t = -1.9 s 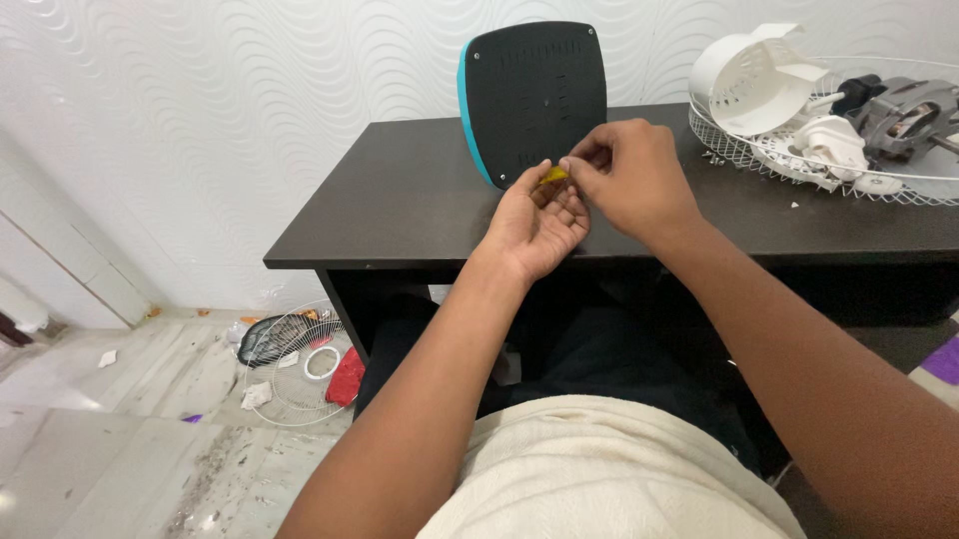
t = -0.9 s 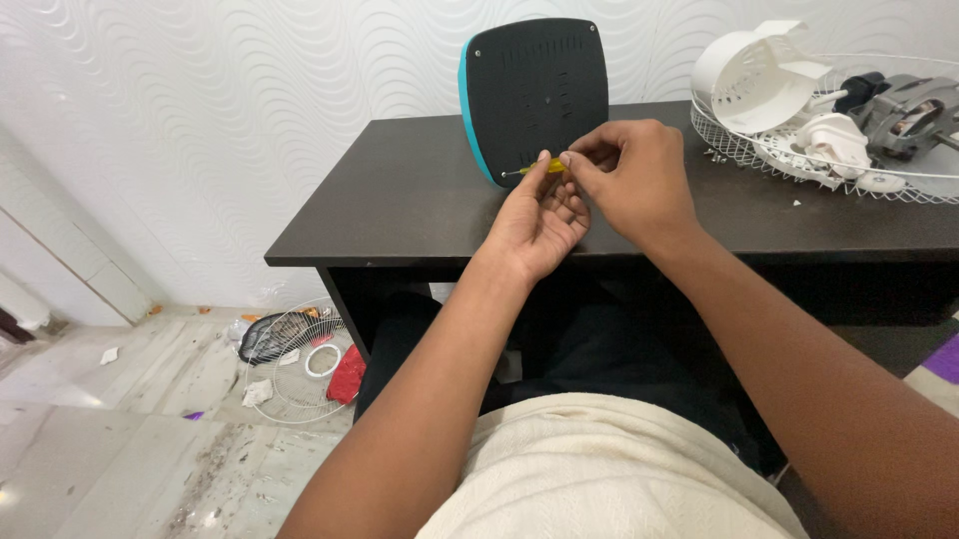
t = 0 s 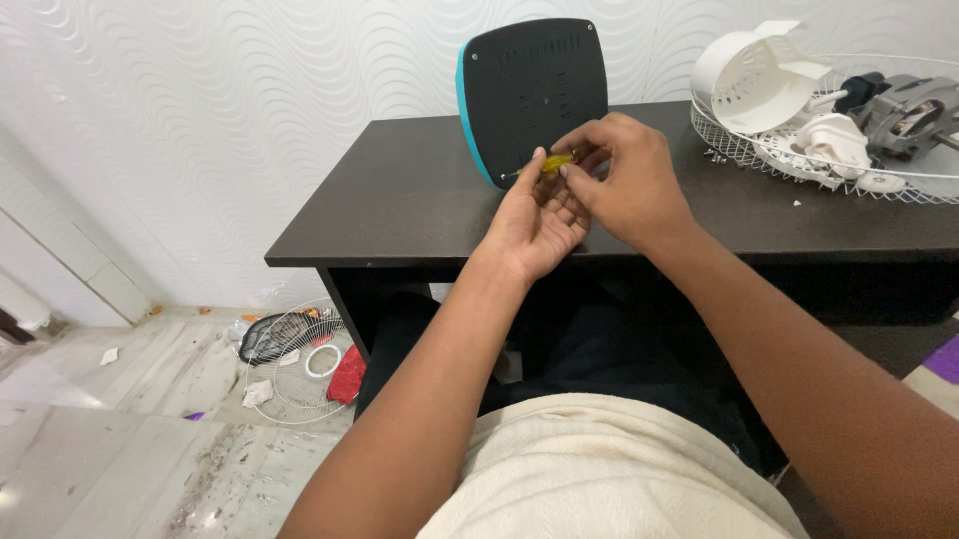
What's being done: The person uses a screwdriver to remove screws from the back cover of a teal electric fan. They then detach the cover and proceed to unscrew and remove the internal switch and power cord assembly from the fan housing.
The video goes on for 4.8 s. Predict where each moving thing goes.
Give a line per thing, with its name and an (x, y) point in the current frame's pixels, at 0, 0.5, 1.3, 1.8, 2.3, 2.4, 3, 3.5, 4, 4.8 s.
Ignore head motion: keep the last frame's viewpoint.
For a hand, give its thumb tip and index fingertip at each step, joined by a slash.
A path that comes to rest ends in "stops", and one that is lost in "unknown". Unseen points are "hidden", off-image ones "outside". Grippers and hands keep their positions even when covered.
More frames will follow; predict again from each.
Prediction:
yellow screwdriver: (548, 165) (550, 164) (551, 168) (549, 170) (497, 147) (440, 111) (460, 137) stops
left hand: (539, 153)/(570, 166) (541, 156)/(562, 168) (542, 157)/(568, 167) (545, 157)/(564, 166) (516, 143)/(521, 154) (470, 124)/(474, 138) (499, 152)/(486, 162) stops
right hand: (564, 166)/(560, 146) (559, 169)/(563, 141) (566, 173)/(559, 154) (564, 161)/(573, 155) (565, 136)/(565, 140) (546, 169)/(547, 167) (508, 179)/(514, 170) stops

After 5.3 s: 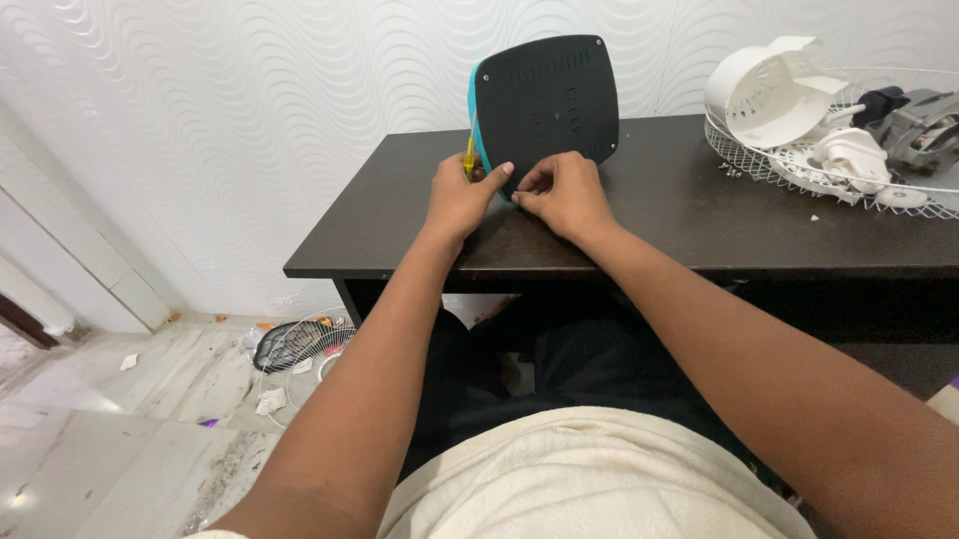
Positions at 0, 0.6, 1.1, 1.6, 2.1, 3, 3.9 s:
teal fan base with black cover: (544, 112) (546, 114) (542, 115) (542, 118) (543, 115) (531, 116) (537, 94)
yellow screwdriver: (469, 153) (464, 154) (431, 141) (435, 143) (474, 130) (619, 149) (577, 178)
left hand: (510, 169)/(494, 179) (511, 168)/(489, 162) (479, 146)/(454, 137) (475, 147)/(457, 140) (498, 115)/(521, 134) (488, 78)/(480, 83) (527, 149)/(519, 136)
right hand: (519, 197)/(526, 189) (553, 192)/(553, 179) (724, 190)/(726, 178) (738, 195)/(738, 180) (642, 174)/(640, 157) (622, 166)/(615, 174) (586, 173)/(581, 173)

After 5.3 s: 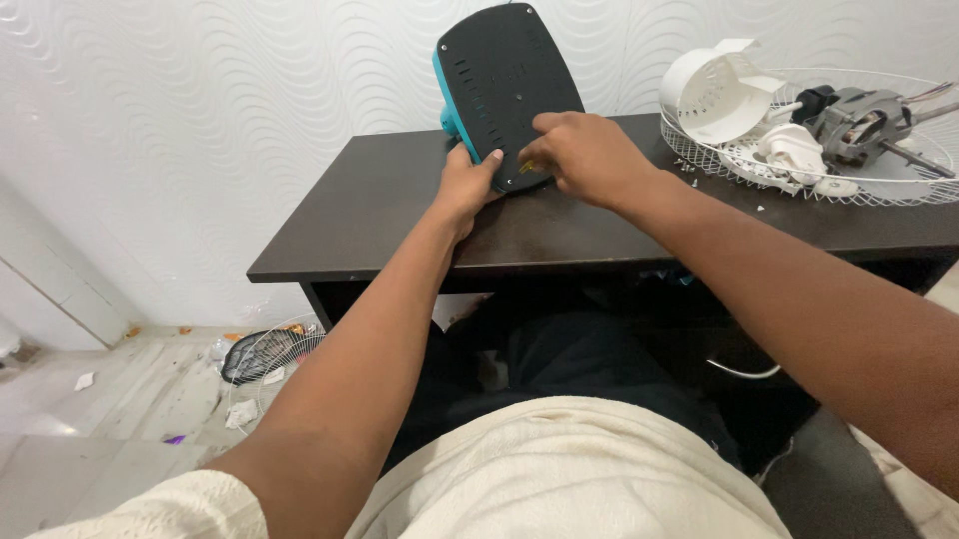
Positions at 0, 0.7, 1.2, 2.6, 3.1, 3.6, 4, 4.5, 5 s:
yellow screwdriver: (530, 166) (527, 165) (533, 166) (553, 172) (545, 175) (544, 179) (555, 162) (533, 173) (527, 173)
right hand: (540, 168)/(526, 163) (541, 168)/(532, 168) (534, 171)/(537, 163) (530, 177)/(546, 160) (541, 170)/(559, 169) (546, 183)/(558, 173) (533, 184)/(544, 180) (520, 185)/(523, 174) (524, 187)/(524, 175)

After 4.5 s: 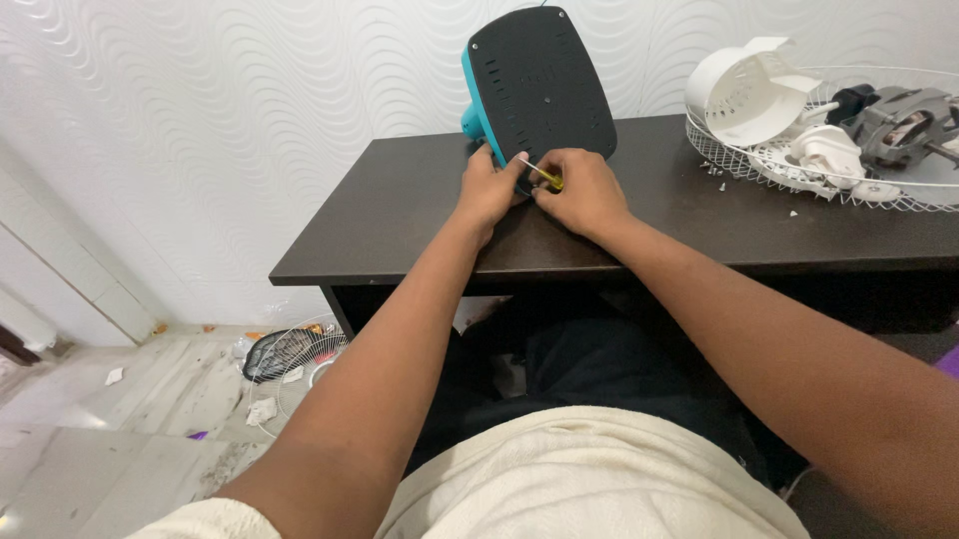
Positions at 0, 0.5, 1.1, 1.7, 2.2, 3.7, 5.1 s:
teal fan base with black cover: (538, 97) (540, 95) (540, 100) (536, 100) (527, 98) (466, 123) (480, 109)
yellow screwdriver: (547, 177) (541, 177) (584, 157) (765, 143) (745, 169) (586, 180) (574, 163)
left hand: (524, 154)/(517, 147) (526, 155)/(517, 148) (526, 156)/(517, 150) (521, 154)/(514, 148) (472, 131)/(456, 132) (433, 142)/(415, 161) (445, 117)/(436, 147)
right hand: (534, 189)/(537, 177) (538, 191)/(538, 179) (565, 171)/(556, 170) (730, 155)/(732, 152) (724, 189)/(728, 181) (592, 188)/(585, 175) (581, 160)/(583, 161)

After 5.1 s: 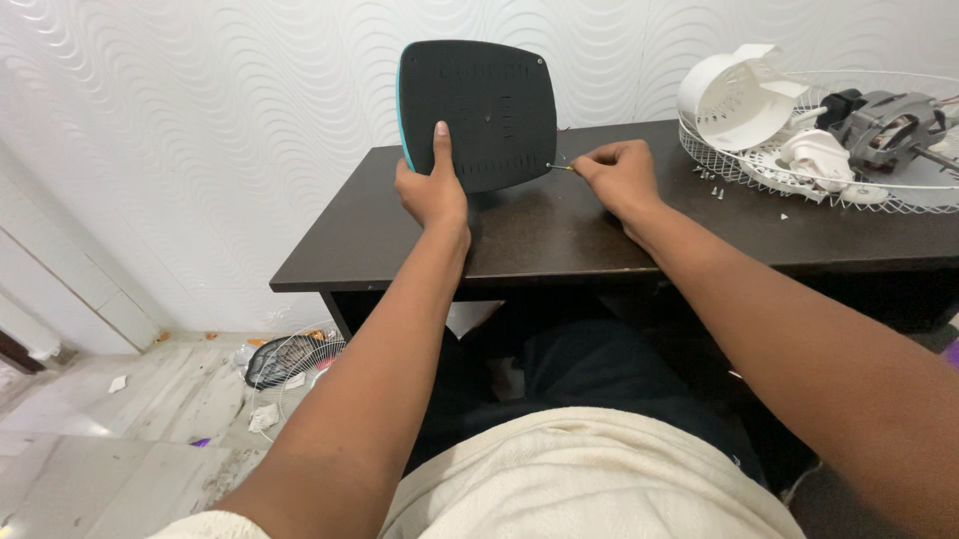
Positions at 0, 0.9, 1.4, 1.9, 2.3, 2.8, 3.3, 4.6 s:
yellow screwdriver: (571, 168) (571, 166) (571, 166) (569, 175) (569, 181) (573, 189) (571, 187) (564, 186)
right hand: (578, 165)/(580, 166) (580, 165)/(580, 163) (579, 164)/(580, 163) (572, 167)/(588, 171) (566, 182)/(572, 176) (563, 190)/(573, 187) (557, 183)/(567, 167) (558, 180)/(572, 185)

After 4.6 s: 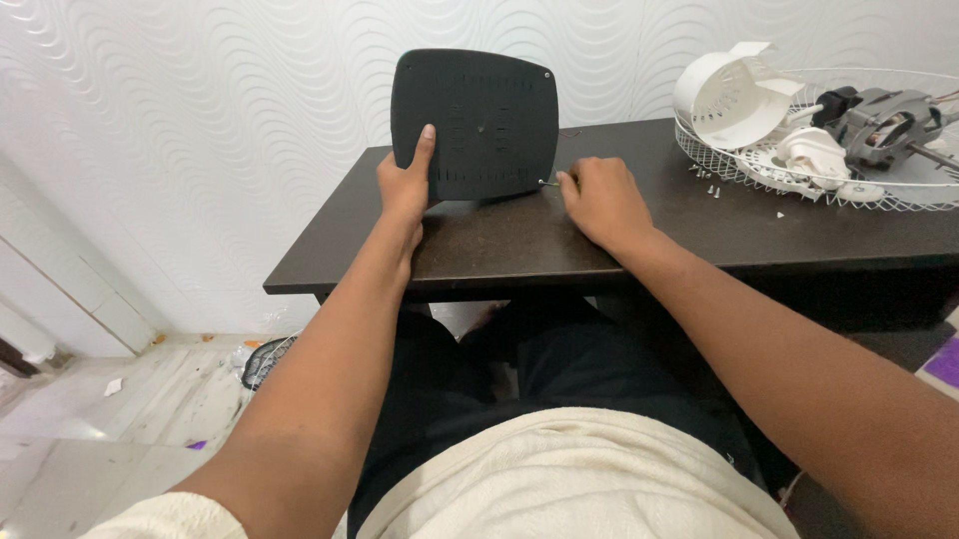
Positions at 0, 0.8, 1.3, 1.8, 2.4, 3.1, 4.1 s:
yellow screwdriver: (562, 184) (566, 184) (564, 190) (557, 165) (551, 158) (592, 156) (733, 182)
right hand: (556, 178)/(570, 183) (559, 183)/(563, 182) (574, 196)/(562, 184) (543, 192)/(559, 177) (537, 188)/(556, 181) (574, 181)/(576, 169) (722, 201)/(739, 184)

